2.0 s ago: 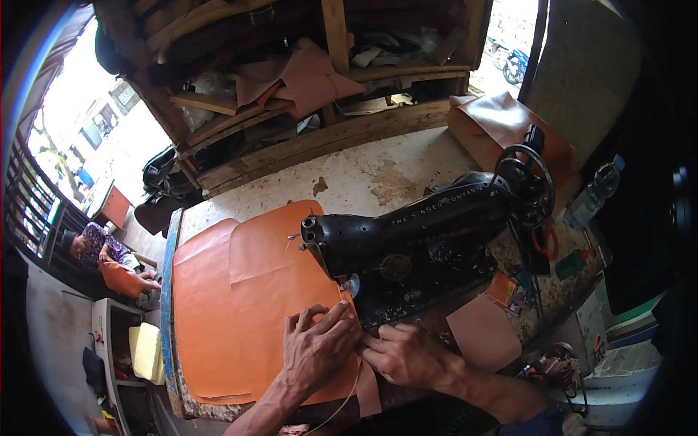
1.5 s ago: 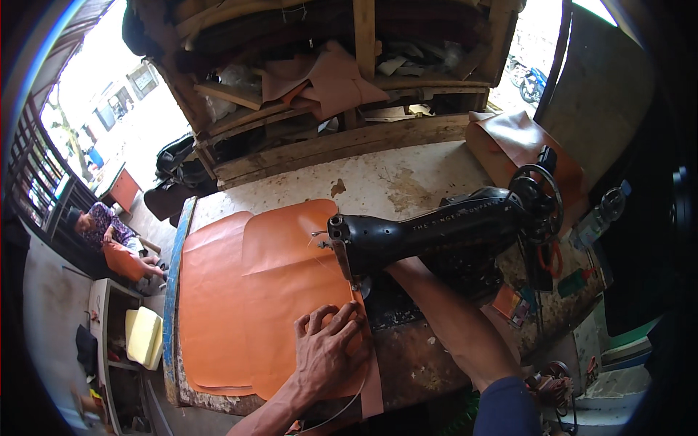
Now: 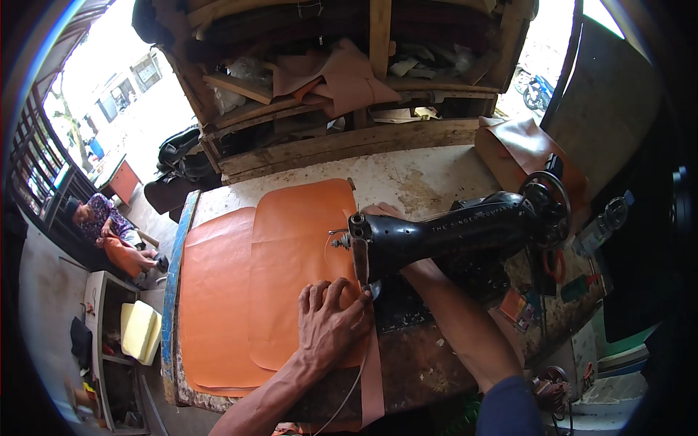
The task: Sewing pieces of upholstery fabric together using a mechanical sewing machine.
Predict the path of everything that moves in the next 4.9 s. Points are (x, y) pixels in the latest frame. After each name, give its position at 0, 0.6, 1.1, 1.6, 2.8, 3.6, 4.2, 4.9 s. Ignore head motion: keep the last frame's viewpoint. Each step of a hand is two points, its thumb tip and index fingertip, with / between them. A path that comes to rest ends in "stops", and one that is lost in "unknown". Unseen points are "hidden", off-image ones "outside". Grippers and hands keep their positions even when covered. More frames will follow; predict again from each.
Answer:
orange vinyl upholstery panel: (303, 267) (301, 269) (305, 269) (302, 268) (309, 281) (309, 281) (309, 281) (307, 270)
vinyl piping strip with white cord: (372, 376) (382, 372) (377, 378) (377, 375) (367, 378) (372, 361) (364, 374) (357, 379)
green oil bottle with red nozzle: (575, 288) (583, 283) (433, 321) (393, 302) (586, 290) stops
left hand: (364, 318)/(370, 295) (375, 316)/(376, 295) (372, 319)/(374, 298) (371, 322)/(374, 298) (352, 384)/(342, 378) (369, 364)/(364, 361) (362, 353)/(363, 363) (351, 327)/(359, 313)
right hand: (357, 234)/(361, 227) (582, 275)/(601, 270) (426, 335)/(448, 298) (387, 314)/(397, 282) (583, 285)/(598, 283) (380, 381)/(384, 359) (382, 338)/(374, 317) (372, 353)/(364, 333)

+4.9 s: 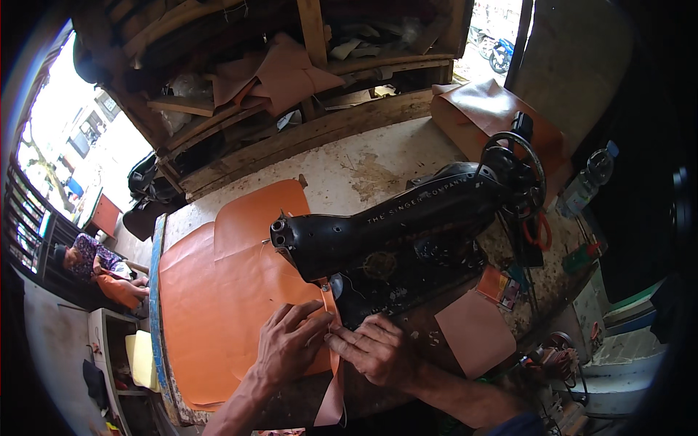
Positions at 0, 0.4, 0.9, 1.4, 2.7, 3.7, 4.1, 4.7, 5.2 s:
orange vinyl upholstery panel: (267, 278) (269, 275) (268, 275) (268, 279) (267, 278) (267, 269) (266, 259) stops
vinyl piping strip with white cord: (334, 381) (336, 391) (339, 394) (337, 397) (344, 389) (342, 383) (342, 378) (340, 378) (336, 375)
left hand: (321, 329)/(326, 314) (325, 345)/(334, 321) (326, 349)/(337, 324) (333, 353)/(337, 329) (344, 357)/(345, 326) (339, 336)/(340, 310) (337, 321)/(341, 294) (338, 313)/(339, 290) (317, 336)/(327, 330)
right hand: (344, 354)/(333, 334) (344, 378)/(331, 358) (347, 381)/(340, 362) (346, 382)/(342, 365) (330, 229)/(319, 233) (317, 233)/(314, 234) (305, 233)/(307, 228) (337, 255)/(335, 230) (335, 369)/(343, 340)

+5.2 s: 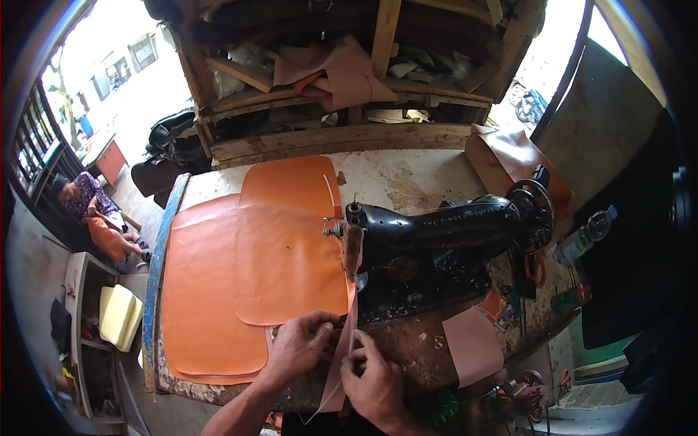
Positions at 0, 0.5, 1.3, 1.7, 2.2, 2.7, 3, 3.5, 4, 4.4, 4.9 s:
orange vinyl upholstery panel: (291, 242) (291, 242) (292, 229) (291, 228) (283, 230) (274, 234) (271, 238) (268, 237) (266, 244) (258, 256) (259, 256)
vinyl piping strip with white cord: (340, 365) (336, 368) (338, 360) (339, 360) (339, 360) (337, 360) (338, 360) (330, 354) stops
left hand: (329, 324)/(338, 321) (342, 322)/(349, 330) (326, 321)/(339, 304) (325, 318)/(343, 302) (327, 313)/(343, 293) (326, 310)/(339, 289) (326, 314)/(339, 293) (321, 328)/(334, 310) (317, 322)/(336, 302) (319, 328)/(335, 307) (317, 333)/(334, 313)
right hand: (342, 358)/(355, 332) (353, 350)/(353, 332) (356, 329)/(349, 308) (356, 327)/(350, 306) (359, 321)/(348, 298) (359, 323)/(348, 300) (360, 321)/(348, 297) (354, 321)/(346, 300) (355, 321)/(350, 301) (356, 315)/(352, 298) (352, 316)/(350, 300)

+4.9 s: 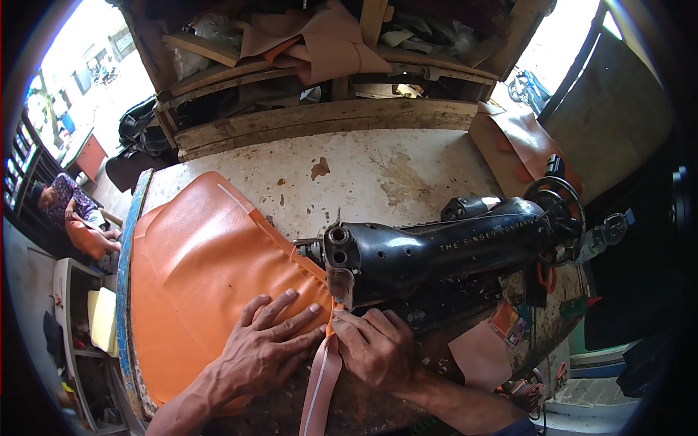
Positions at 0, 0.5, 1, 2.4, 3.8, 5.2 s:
orange vinyl upholstery panel: (226, 272) (224, 271) (226, 281) (233, 322) (230, 337) (236, 327)
vinyl piping strip with white cord: (322, 385) (315, 382) (320, 383) (326, 385) (316, 408) (317, 408)
left hand: (302, 356)/(320, 333) (302, 356)/(317, 336) (307, 360)/(317, 331) (317, 392)/(334, 364) (325, 367)/(329, 374) (294, 412)/(306, 400)
right hand: (342, 338)/(338, 322) (337, 340)/(338, 327) (339, 337)/(338, 320) (347, 334)/(344, 317) (342, 388)/(342, 372) (336, 376)/(328, 353)

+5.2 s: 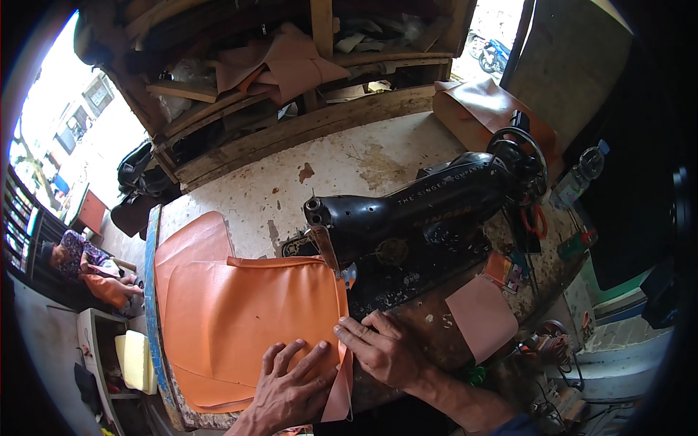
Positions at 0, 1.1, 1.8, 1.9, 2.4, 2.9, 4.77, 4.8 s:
orange vinyl upholstery panel: (257, 322) (247, 321) (246, 314) (244, 314) (262, 321) stops
vinyl piping strip with white cord: (341, 384) (347, 381) (351, 373) (349, 373) (350, 354) (352, 356) (348, 384) (349, 383)
left hand: (322, 393)/(331, 379) (324, 328)/(342, 303) (325, 312)/(341, 284) (324, 307)/(341, 281) (351, 354)/(347, 354) (344, 353)/(350, 357) (332, 341)/(350, 318) (332, 340)/(351, 317)
right hand: (352, 349)/(341, 328) (357, 344)/(351, 327) (365, 314)/(346, 300) (364, 313)/(345, 298) (350, 396)/(364, 363) (356, 403)/(358, 377) (366, 363)/(359, 346) (367, 363)/(359, 346)

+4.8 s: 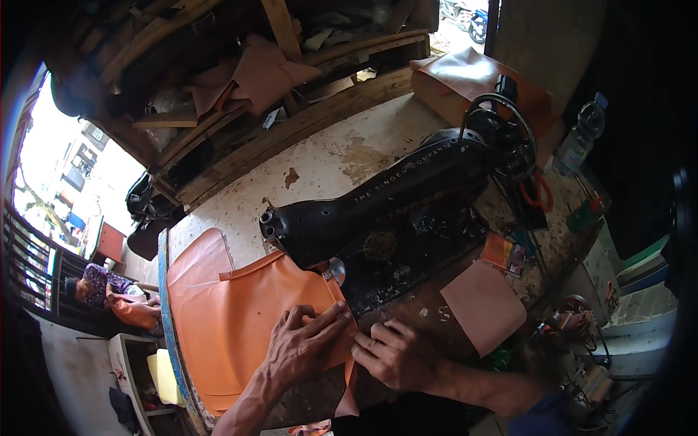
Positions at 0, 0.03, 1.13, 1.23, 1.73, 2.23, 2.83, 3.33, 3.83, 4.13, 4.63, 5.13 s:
orange vinyl upholstery panel: (262, 327) (263, 326) (251, 302) (251, 300) (249, 291) (258, 288) (252, 287) (252, 287) (252, 287) (249, 287) (251, 287) (254, 292)
vinyl piping strip with white cord: (350, 381) (351, 381) (351, 374) (351, 373) (349, 368) (355, 363) (342, 366) (345, 372) (324, 367) (326, 369) (329, 367) (334, 364)
left hand: (333, 340)/(346, 317) (333, 340)/(347, 316) (322, 314)/(339, 289) (319, 311)/(338, 286) (318, 299)/(341, 282) (294, 194)/(292, 186) (322, 309)/(317, 305) (342, 322)/(354, 325) (338, 327)/(341, 337) (314, 311)/(319, 291) (315, 323)/(331, 303) (317, 313)/(331, 291)
right hand: (364, 361)/(356, 344) (365, 361)/(357, 344) (360, 331)/(351, 320) (360, 327)/(350, 317) (357, 317)/(344, 303) (360, 314)/(344, 299) (362, 326)/(348, 306) (344, 377)/(347, 351) (349, 315)/(332, 299) (350, 318)/(337, 301) (350, 323)/(337, 300) (347, 311)/(338, 294)

